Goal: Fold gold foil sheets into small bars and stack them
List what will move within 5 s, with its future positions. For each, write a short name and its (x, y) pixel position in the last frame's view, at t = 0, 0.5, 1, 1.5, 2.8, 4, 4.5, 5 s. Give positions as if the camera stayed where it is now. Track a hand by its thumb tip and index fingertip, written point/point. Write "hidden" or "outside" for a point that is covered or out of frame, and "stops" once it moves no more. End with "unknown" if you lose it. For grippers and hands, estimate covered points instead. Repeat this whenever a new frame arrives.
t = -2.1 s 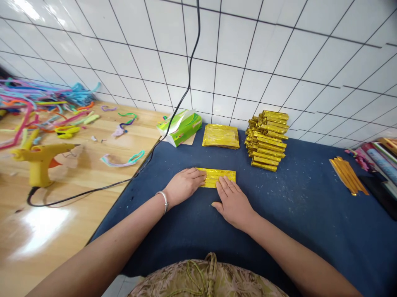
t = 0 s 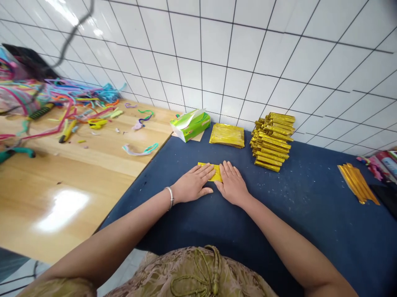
gold foil sheet: (214, 172) (214, 172) (209, 178) (210, 180) (211, 172) stops
left hand: (213, 191)/(218, 172) (212, 189)/(217, 172) (217, 204)/(215, 180) (214, 203)/(218, 184) (211, 208)/(218, 184) (206, 188)/(212, 159) (206, 186)/(216, 165) (206, 185)/(216, 168)
right hand: (217, 181)/(221, 166) (219, 182)/(220, 166) (222, 171)/(218, 160) (216, 170)/(214, 159) unknown

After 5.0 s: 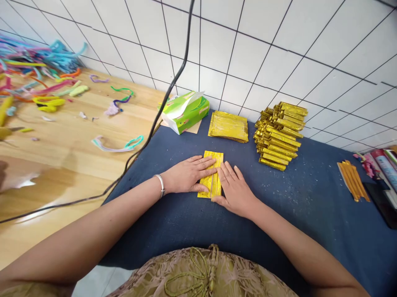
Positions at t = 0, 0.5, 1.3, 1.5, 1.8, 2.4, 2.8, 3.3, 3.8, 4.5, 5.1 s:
right hand: (213, 199)/(218, 170) (211, 203)/(216, 175) (209, 237)/(213, 197) (222, 207)/(216, 190) (220, 175)/(218, 161) (214, 192)/(218, 161) (215, 196)/(219, 160) (226, 195)/(215, 187) (222, 196)/(213, 194) stops

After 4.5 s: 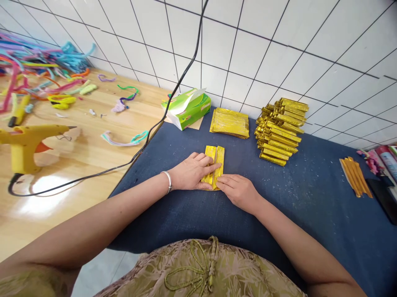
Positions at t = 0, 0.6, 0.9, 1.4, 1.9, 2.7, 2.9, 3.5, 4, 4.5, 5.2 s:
gold foil sheet: (213, 167) (213, 167) (212, 166) (213, 163) (212, 162) (211, 162) (211, 163) (211, 162) (223, 170) (229, 180) (228, 177)
left hand: (214, 190)/(220, 166) (204, 194)/(211, 182) (200, 192)/(209, 182) (204, 183)/(209, 180) (204, 178)/(203, 179) (204, 178)/(203, 175) (206, 180)/(213, 179) (208, 195)/(214, 183) (207, 189)/(214, 179) (212, 181)/(221, 173) (219, 159)/(230, 163)
right hand: (224, 189)/(217, 186) (223, 189)/(215, 187) (224, 186)/(216, 183) (223, 181)/(219, 182) (223, 177)/(221, 181) (223, 176)/(227, 180) (223, 176)/(227, 178) (218, 194)/(213, 181) (207, 213)/(206, 193) (233, 203)/(223, 195) (242, 182)/(234, 171)

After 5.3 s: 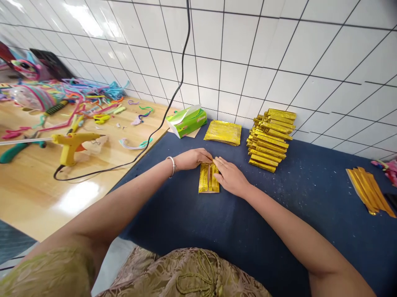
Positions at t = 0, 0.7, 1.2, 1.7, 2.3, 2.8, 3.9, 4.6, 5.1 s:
gold foil sheet: (209, 177) (207, 174) (206, 174) (205, 175) (204, 174) (204, 176) (204, 172) (205, 169) (206, 169)
left hand: (204, 161)/(215, 165) (197, 170)/(208, 163) (194, 170)/(204, 162) (194, 175)/(205, 164) (193, 185)/(204, 167) unknown
right hand: (216, 175)/(213, 161) (211, 172)/(208, 161) (212, 175)/(209, 162) (217, 178)/(212, 163) (214, 190)/(213, 163) (215, 189)/(212, 165) (212, 185)/(208, 182) (212, 183)/(210, 184) (212, 181)/(213, 184)

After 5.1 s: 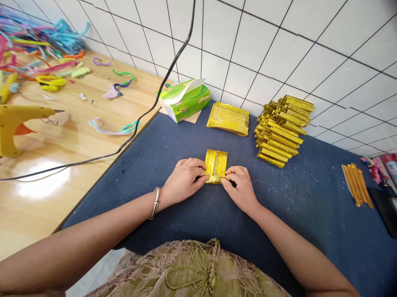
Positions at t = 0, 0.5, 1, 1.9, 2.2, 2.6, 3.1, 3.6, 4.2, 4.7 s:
gold foil sheet: (216, 166) (215, 166) (215, 167) (209, 166) (211, 161) (209, 161) (210, 159) stops
left hand: (207, 178)/(206, 179) (208, 178)/(204, 179) (207, 179)/(209, 177) (187, 165)/(193, 164) (196, 162)/(202, 160) (199, 166)/(202, 162) (198, 167)/(203, 160) (197, 165)/(201, 162) (198, 165)/(202, 161) (198, 167)/(203, 164)
right hand: (224, 180)/(224, 184) (223, 180)/(226, 185) (224, 181)/(227, 179) (226, 176)/(222, 176) (226, 168)/(221, 165) (222, 171)/(216, 161) (221, 172)/(217, 155) (224, 170)/(217, 157) (224, 169)/(219, 158) (224, 173)/(220, 158)

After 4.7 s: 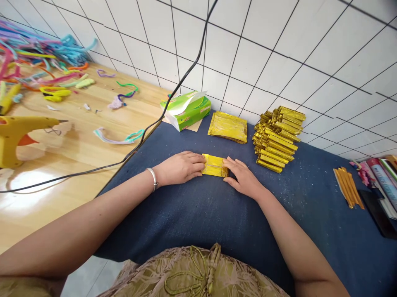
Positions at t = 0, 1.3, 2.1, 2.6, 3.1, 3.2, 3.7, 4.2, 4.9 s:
left hand: (202, 174)/(206, 171) (199, 171)/(205, 169) (201, 166)/(202, 168) (202, 168)/(201, 168) (201, 166)/(205, 167) (201, 166)/(210, 168) (200, 167)/(211, 172) (200, 172)/(213, 173) (202, 171)/(211, 172)
right hand: (227, 179)/(222, 165) (229, 177)/(225, 176) (229, 172)/(227, 175) (228, 172)/(228, 175) (228, 172)/(228, 171) (228, 172)/(226, 172) (230, 174)/(219, 173) (230, 175)/(219, 174) (228, 175)/(221, 171)

